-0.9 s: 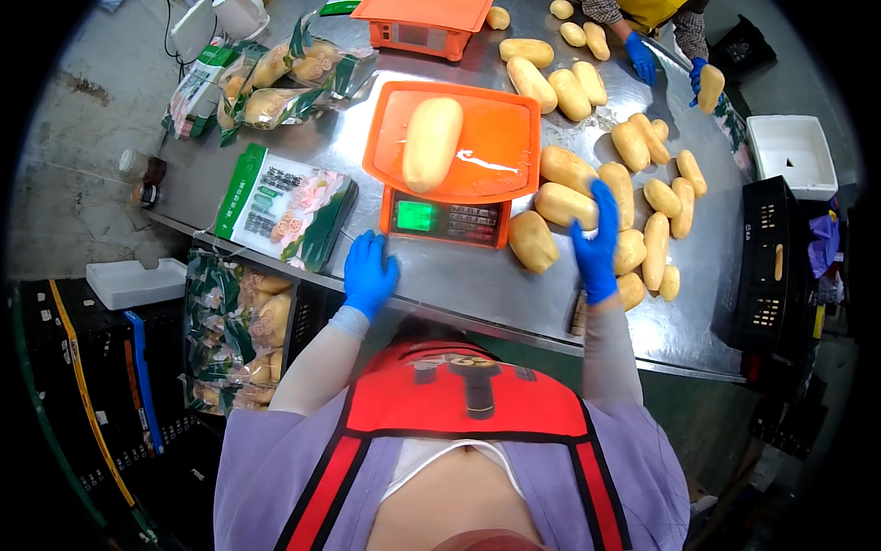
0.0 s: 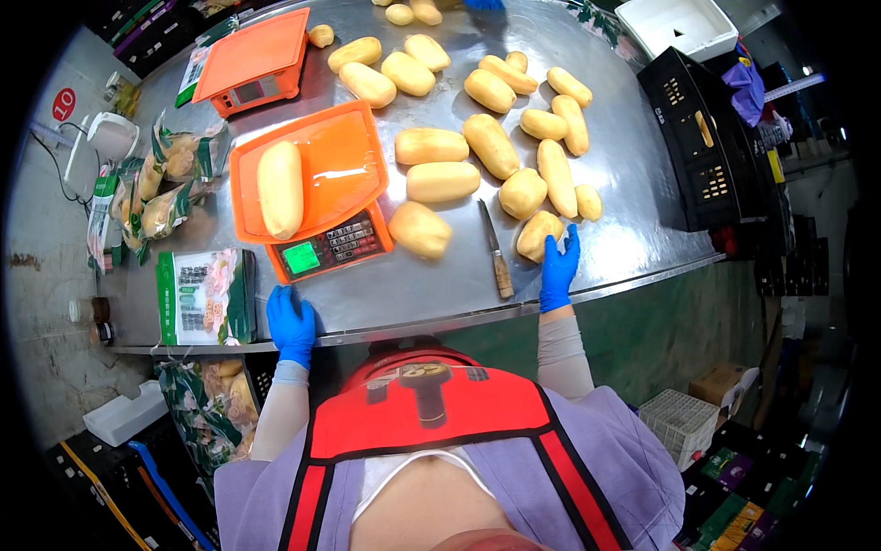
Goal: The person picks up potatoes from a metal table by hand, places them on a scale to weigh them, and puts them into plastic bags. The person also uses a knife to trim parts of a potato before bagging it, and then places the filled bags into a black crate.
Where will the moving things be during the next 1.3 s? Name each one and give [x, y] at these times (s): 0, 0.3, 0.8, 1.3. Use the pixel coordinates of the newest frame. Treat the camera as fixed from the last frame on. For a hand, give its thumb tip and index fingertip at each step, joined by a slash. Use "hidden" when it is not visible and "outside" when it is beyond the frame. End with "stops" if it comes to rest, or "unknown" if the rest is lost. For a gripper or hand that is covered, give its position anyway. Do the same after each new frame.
short oval yellow potato: [538, 236] [538, 232] [544, 228] [468, 235]
right hand: [547, 238]/[571, 225] [519, 240]/[559, 220] [573, 235]/[546, 215] [482, 236]/[484, 213]

